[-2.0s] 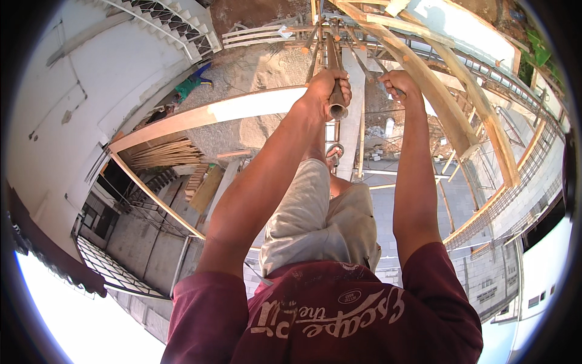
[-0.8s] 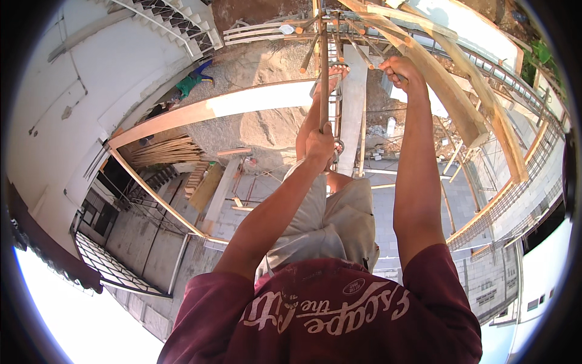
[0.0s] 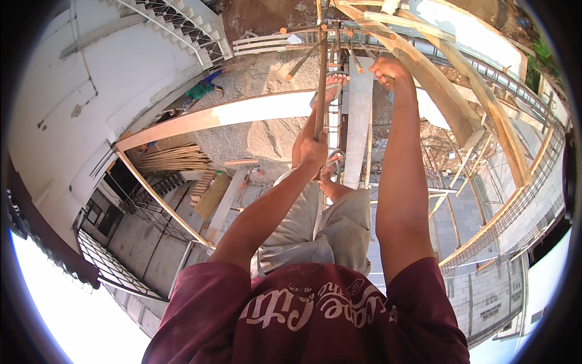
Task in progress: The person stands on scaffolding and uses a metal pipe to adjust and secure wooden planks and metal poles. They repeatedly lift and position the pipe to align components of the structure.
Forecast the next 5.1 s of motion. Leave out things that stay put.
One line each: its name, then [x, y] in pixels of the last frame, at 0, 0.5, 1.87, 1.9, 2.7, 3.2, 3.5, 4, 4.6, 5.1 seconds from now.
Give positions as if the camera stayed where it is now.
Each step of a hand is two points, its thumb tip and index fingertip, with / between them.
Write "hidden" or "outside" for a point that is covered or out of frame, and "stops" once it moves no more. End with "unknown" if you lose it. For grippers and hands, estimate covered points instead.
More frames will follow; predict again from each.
rusty metal pipe: [321, 93] [321, 92] [306, 102] [304, 106] [267, 166] [276, 190] [267, 187] [235, 136] [253, 75] [263, 59]
left hand: [322, 136]/[316, 123] [321, 137]/[315, 126] [314, 139]/[312, 149] [311, 144]/[310, 155] [257, 246]/[253, 243] [256, 269]/[252, 261] [256, 267]/[251, 259] [232, 193]/[228, 186] [258, 103]/[258, 99] [278, 74]/[278, 64]
right hand: [370, 67]/[373, 70] [371, 71]/[369, 74] [377, 74]/[378, 76] [377, 75]/[378, 76] [390, 68]/[387, 70] [389, 56]/[386, 61] [385, 58]/[386, 64] [394, 60]/[395, 64] [399, 63]/[387, 68] [387, 63]/[389, 67]

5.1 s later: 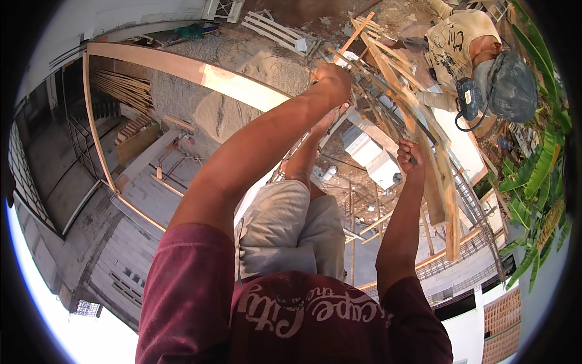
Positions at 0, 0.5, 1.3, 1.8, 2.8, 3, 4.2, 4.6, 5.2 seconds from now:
rusty metal pipe: [329, 75] [359, 54] [373, 43] [375, 45] [378, 47] [381, 48] [372, 67] [368, 74] [357, 57]
left hand: [334, 97]/[336, 87] [368, 58]/[365, 56] [399, 46]/[394, 48] [400, 30]/[397, 39] [391, 18]/[387, 26] [394, 23]/[389, 32] [416, 33]/[411, 34] [416, 31]/[408, 35] outside
right hand: [404, 139]/[404, 144] [401, 139]/[406, 145] [403, 140]/[404, 145] [403, 137]/[401, 142] [399, 148]/[400, 143] [397, 142]/[398, 137] [389, 132]/[390, 137] [398, 125]/[407, 117] [400, 126]/[400, 122]

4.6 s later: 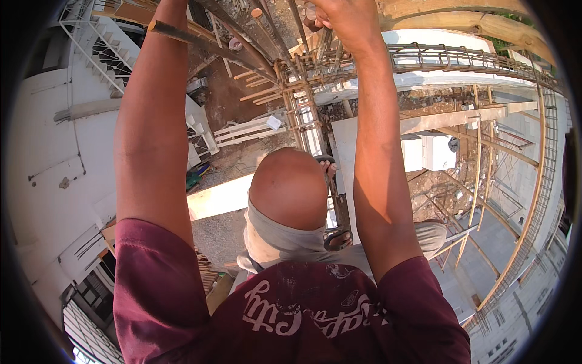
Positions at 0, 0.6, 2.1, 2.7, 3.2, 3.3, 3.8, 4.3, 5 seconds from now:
rusty metal pipe: [238, 33] [246, 49] [244, 42] [242, 41] [237, 40] [236, 41] [230, 42] [228, 42] [225, 42]
left hand: outside outside [112, 8]/[113, 17] outside/[124, 5] outside/[122, 7] [119, 0]/[122, 8] [118, 3]/[122, 10] outside/[133, 0] outside
right hand: outside outside outside/[323, 2] outside outside/[326, 10] stops

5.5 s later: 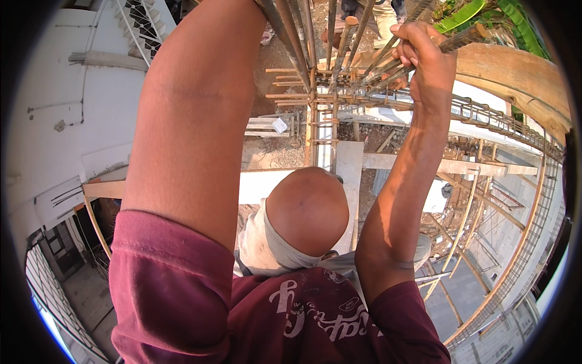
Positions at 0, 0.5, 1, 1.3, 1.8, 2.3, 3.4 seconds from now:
rusty metal pipe: [291, 32] [290, 31] [291, 28] [293, 31] [294, 29] [292, 28] [286, 15]

